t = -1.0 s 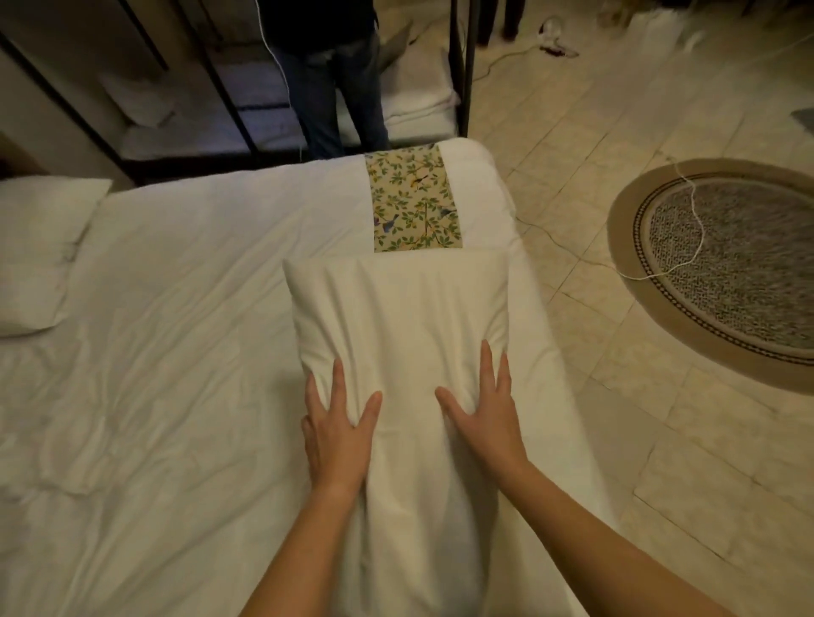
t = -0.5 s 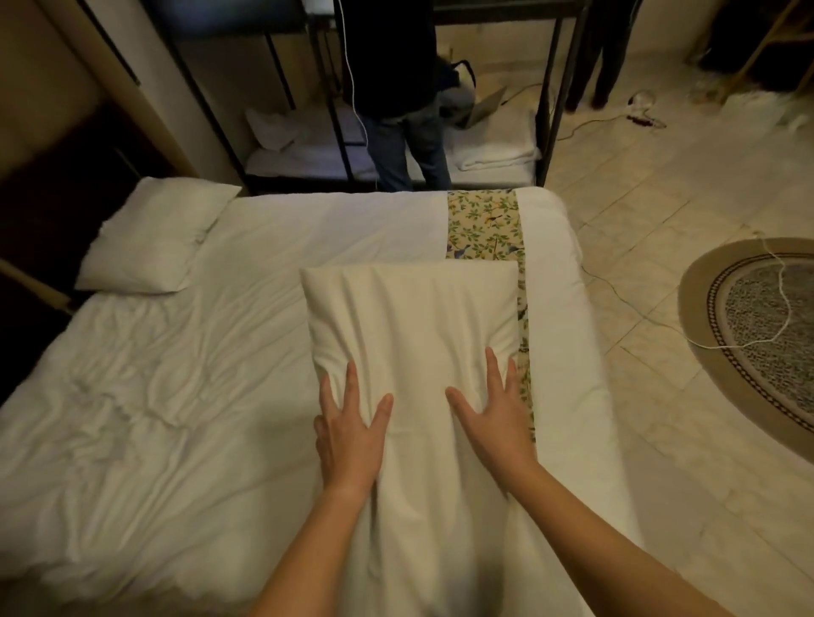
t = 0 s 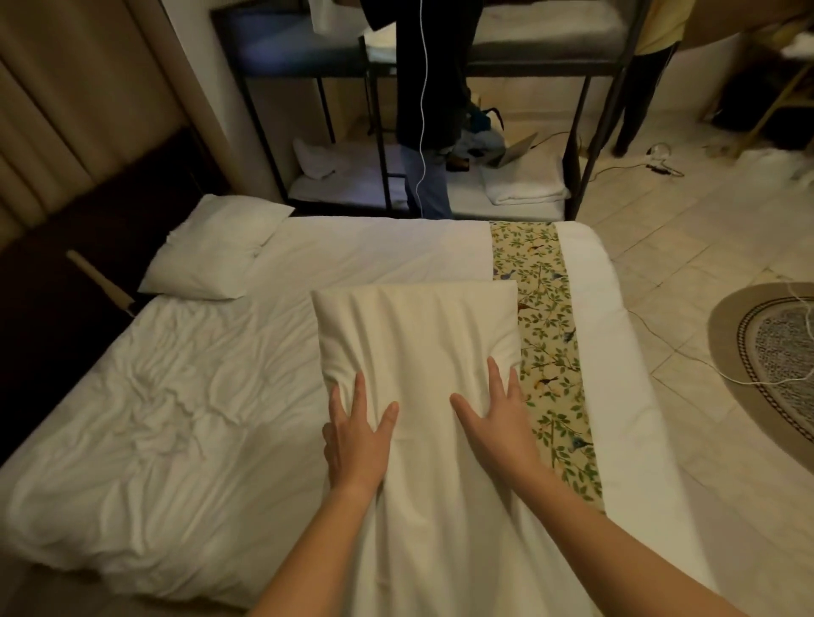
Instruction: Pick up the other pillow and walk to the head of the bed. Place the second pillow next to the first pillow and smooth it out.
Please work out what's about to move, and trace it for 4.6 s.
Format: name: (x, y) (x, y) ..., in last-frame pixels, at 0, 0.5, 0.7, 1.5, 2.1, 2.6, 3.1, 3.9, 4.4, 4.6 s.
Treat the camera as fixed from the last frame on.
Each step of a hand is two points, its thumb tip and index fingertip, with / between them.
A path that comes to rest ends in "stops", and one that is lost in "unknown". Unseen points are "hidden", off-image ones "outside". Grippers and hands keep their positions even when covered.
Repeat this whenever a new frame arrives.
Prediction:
white pillow: (427, 439) (307, 454) (280, 452) (173, 444) (53, 434) (60, 394) (73, 366) (74, 372) (99, 383) (108, 386)
left hand: (393, 404)/(358, 372) (243, 420)/(208, 390) (206, 423)/(169, 398) (80, 424)/(45, 407) outside outside outside outside/(1, 314) (40, 338)/(44, 326) (52, 342)/(56, 330)
right hand: (452, 395)/(493, 355) (304, 409)/(351, 364) (270, 411)/(316, 363) (141, 398)/(190, 352) (8, 391)/(76, 348) (20, 350)/(76, 315) (32, 322)/(80, 296) (28, 329)/(74, 314) (65, 337)/(104, 326) (75, 343)/(113, 334)

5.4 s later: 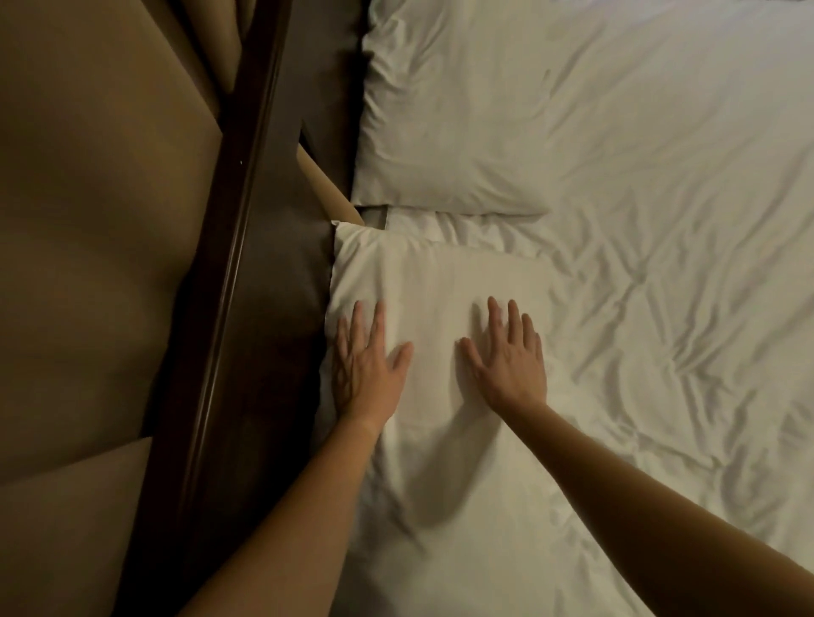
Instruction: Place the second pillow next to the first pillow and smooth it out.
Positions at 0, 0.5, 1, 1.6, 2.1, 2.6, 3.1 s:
left hand: (407, 346)/(378, 303) (403, 340)/(387, 306) (381, 336)/(366, 308) (403, 426)/(395, 388) (372, 443)/(355, 405) (384, 536)/(369, 491) (377, 551)/(365, 503)
right hand: (467, 336)/(496, 301) (459, 329)/(474, 295) (516, 331)/(536, 312) (470, 412)/(489, 373) (526, 441)/(546, 407) (434, 526)/(457, 479) (467, 537)/(492, 488)

